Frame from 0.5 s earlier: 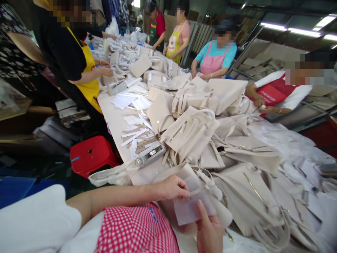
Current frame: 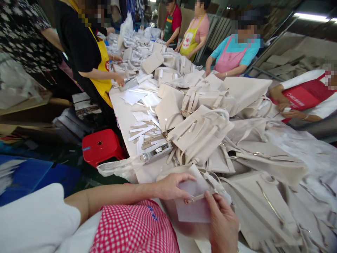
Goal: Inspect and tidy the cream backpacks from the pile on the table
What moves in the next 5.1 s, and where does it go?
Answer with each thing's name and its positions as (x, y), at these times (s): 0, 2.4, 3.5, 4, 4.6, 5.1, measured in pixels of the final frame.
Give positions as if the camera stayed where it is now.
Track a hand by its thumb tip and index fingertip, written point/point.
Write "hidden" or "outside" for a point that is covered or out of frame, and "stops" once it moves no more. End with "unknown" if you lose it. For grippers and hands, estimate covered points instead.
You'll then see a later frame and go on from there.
white tissue wrapping sheet: (194, 202) (198, 204) (202, 208) (191, 197) (190, 199) (202, 191)
right hand: (207, 192)/(207, 198) (234, 239)/(216, 214) (194, 222)/(195, 210) (198, 208)/(200, 201) (207, 195)/(204, 195) (207, 191)/(207, 195)

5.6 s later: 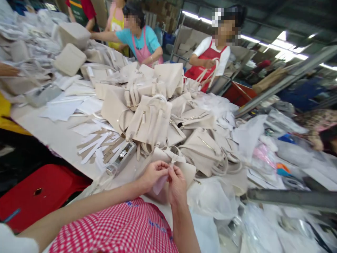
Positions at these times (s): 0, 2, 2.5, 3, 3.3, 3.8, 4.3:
white tissue wrapping sheet: (162, 181) (172, 167) (169, 168) (167, 168) (165, 174) (161, 180) (161, 184)
left hand: (173, 172)/(169, 171) (175, 163)/(171, 166) (169, 167)/(169, 170) (168, 169)/(172, 168) (169, 168)/(168, 169) (168, 171)/(162, 168) (169, 176)/(165, 169)

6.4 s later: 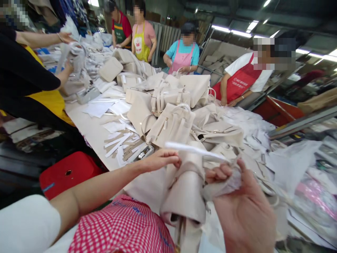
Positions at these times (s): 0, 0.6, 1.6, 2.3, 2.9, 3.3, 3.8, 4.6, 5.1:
cream backpack: (185, 190) (169, 180) (185, 181) (188, 179) (186, 176) (190, 177) stops
white tissue wrapping sheet: (197, 152) (215, 167) (192, 160) (196, 155) stops
translucent white plastic bag: (235, 219) (235, 219) (235, 219) (235, 219) (235, 219) (235, 219) (224, 222) (228, 236) (229, 233)
left hand: (179, 162)/(180, 166) (163, 130)/(168, 133) (179, 173)/(171, 175) (182, 173)/(175, 172) (177, 165)/(177, 165) (182, 168)/(176, 167) stops
right hand: (240, 168)/(233, 162) (253, 191)/(244, 167) (205, 186)/(203, 172) outside outside (223, 219)/(217, 210) (214, 217)/(210, 215) (225, 222)/(220, 221) (226, 220)/(229, 229)

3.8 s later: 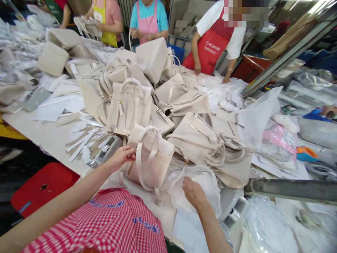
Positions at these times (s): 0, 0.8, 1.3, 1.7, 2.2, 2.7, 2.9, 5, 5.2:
translucent white plastic bag: (194, 188) (201, 198) (200, 197) (187, 185) stops
small white paper piece: hidden hidden hidden (203, 202) (113, 175) (127, 171) (128, 169) (129, 165) (129, 166)
left hand: (138, 150)/(133, 153) (138, 148)/(134, 152) (137, 149)/(133, 153) (134, 152)/(133, 155) (131, 157)/(131, 159) (131, 161)/(131, 161) (130, 161)/(130, 160) (129, 165)/(127, 166) (130, 167)/(129, 165)
right hand: (185, 186)/(183, 186) (197, 187)/(195, 188) (197, 186)/(200, 193) (198, 201)/(205, 191) (111, 176)/(119, 179) (129, 169)/(134, 171) (132, 167)/(137, 168) (128, 165)/(134, 168) (128, 165)/(133, 167)

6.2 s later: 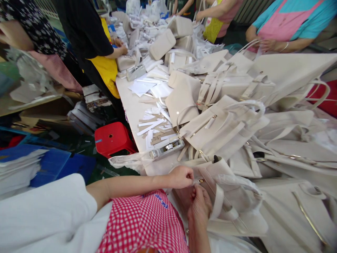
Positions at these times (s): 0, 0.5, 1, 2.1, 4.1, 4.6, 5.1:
small white paper piece: (194, 183) (192, 185) (191, 184) (195, 182) (197, 181) (202, 182) (198, 179)
left hand: (190, 183)/(194, 184) (193, 183)/(194, 184) (193, 185)/(191, 183) (193, 185)/(192, 183) (203, 187)/(195, 184) (205, 188)/(196, 185) (200, 185)/(195, 186)

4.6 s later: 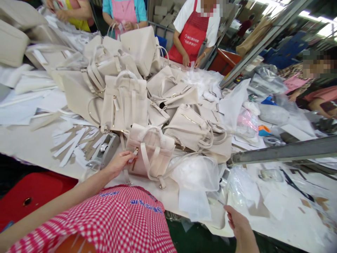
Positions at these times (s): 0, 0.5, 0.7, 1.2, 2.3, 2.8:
small white paper piece: (134, 154) (132, 154) (128, 159) (132, 159) stops
left hand: (136, 155)/(133, 159) (135, 157)/(134, 161) (134, 160)/(133, 164) (133, 162)/(135, 165) (135, 159)/(132, 160) (135, 160)/(128, 159)
right hand: (221, 203)/(227, 208) (146, 189)/(151, 193) (120, 164)/(127, 169) (130, 157)/(136, 161) (132, 159)/(136, 159) (134, 158)/(134, 156)

